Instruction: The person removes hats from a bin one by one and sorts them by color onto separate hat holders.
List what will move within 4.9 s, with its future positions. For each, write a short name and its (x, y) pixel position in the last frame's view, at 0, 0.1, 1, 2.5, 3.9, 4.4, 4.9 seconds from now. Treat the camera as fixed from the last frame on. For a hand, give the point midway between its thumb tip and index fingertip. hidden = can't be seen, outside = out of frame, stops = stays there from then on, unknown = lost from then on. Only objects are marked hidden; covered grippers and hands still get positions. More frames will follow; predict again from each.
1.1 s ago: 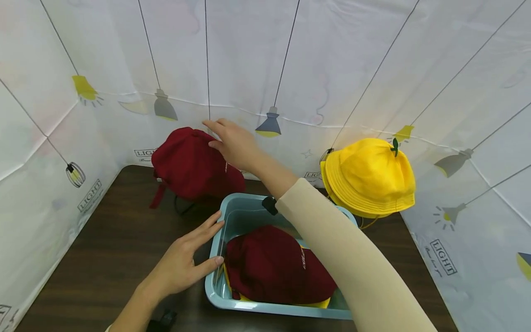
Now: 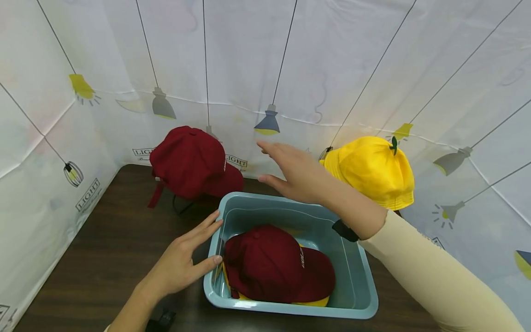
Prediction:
right hand: (266, 163) (269, 167) (274, 210) (269, 240) (268, 244) (270, 242) (273, 239)

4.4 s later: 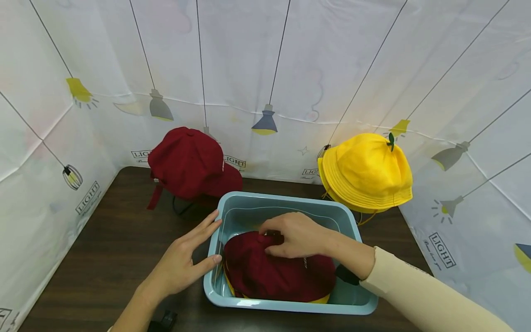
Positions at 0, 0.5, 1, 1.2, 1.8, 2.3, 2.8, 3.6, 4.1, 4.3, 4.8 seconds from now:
dark red baseball cap: (273, 267) (275, 264) (274, 256) (275, 253) (279, 251) (285, 248) (287, 243) (286, 226) (284, 215) (283, 207) (278, 191)
right hand: (269, 241) (272, 237) (278, 229) (280, 227) (289, 225) (297, 222) (302, 215) (307, 200) (307, 186) (307, 179) (305, 164)

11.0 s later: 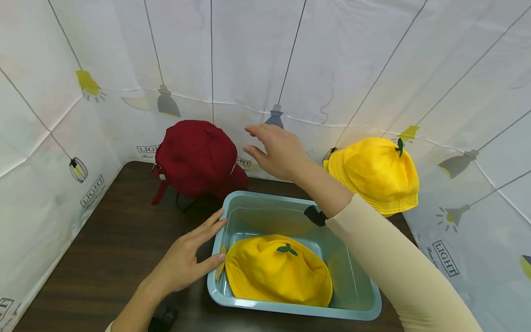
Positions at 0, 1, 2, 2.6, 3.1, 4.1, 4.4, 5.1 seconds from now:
yellow bucket hat with green sprout: (279, 271) (279, 271) (279, 271) (279, 271) (280, 271) (287, 266) (290, 261) (300, 246)
right hand: (252, 140) (277, 183) (286, 234) (289, 244) (295, 249) (310, 238) (318, 230) (341, 213)

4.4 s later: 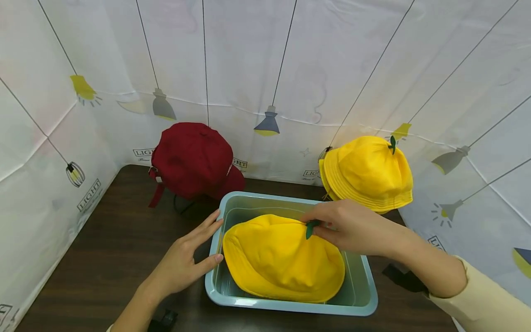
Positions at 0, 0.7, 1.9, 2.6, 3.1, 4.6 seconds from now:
yellow bucket hat with green sprout: (285, 258) (294, 243) (342, 199) (373, 168) (393, 148) (401, 155)
right hand: (313, 228) (335, 211) (375, 154) (417, 121) (444, 93) (438, 112)

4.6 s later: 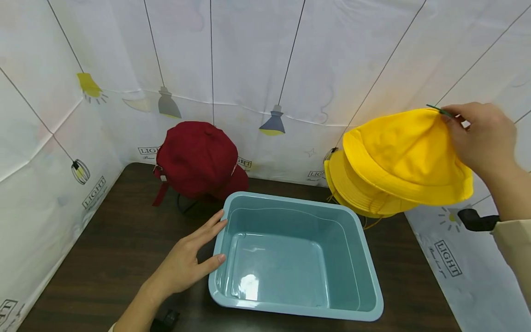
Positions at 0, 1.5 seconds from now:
yellow bucket hat with green sprout: (410, 157) (382, 171)
right hand: (449, 113) (419, 139)

